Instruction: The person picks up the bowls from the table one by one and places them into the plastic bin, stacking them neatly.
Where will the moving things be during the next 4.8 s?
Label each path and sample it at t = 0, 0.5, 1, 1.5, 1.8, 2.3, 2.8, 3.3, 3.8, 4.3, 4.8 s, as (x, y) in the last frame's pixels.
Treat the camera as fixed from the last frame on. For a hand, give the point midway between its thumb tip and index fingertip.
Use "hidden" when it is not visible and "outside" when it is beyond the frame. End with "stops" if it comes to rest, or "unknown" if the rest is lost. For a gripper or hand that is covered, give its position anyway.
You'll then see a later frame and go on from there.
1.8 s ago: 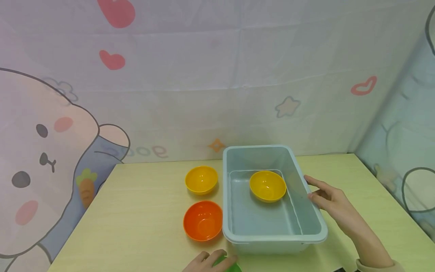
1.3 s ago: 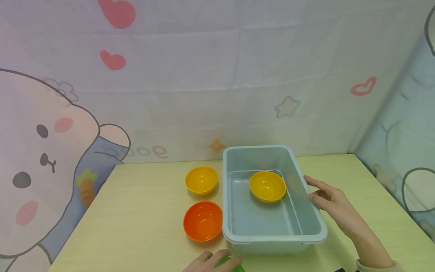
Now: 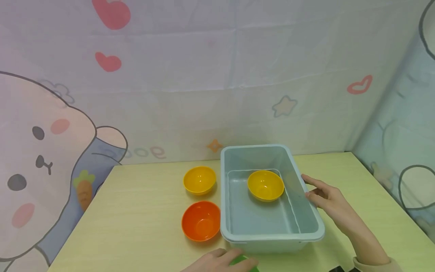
green bowl: (242, 267) (250, 265) (252, 260) (256, 242) (258, 237) (265, 218) (273, 205) (282, 195) (285, 183) (285, 169) (283, 164)
left hand: (252, 271) (262, 268) (267, 271) (267, 253) (268, 243) (275, 224) (280, 210) (289, 198) (290, 187) (292, 171) (291, 163)

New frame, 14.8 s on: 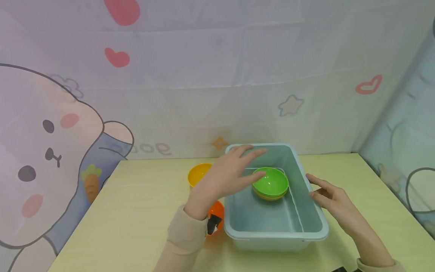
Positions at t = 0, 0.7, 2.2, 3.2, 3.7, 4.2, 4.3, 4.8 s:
left hand: (261, 161) (245, 165) (224, 182) (220, 193) (220, 197) (221, 200) (220, 200) (222, 203)

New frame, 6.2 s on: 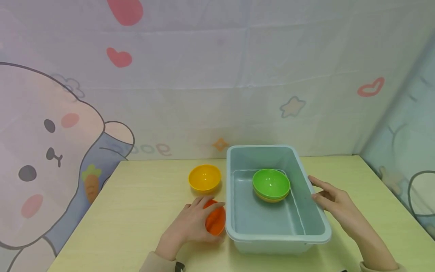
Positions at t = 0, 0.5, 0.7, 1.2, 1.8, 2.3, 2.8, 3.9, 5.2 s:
orange bowl: (207, 218) (206, 217) (205, 215) (203, 210) (202, 206) (203, 202) (205, 197) (206, 184) (221, 168)
left hand: (222, 215) (220, 212) (219, 211) (217, 205) (217, 201) (217, 199) (220, 195) (220, 183) (234, 166)

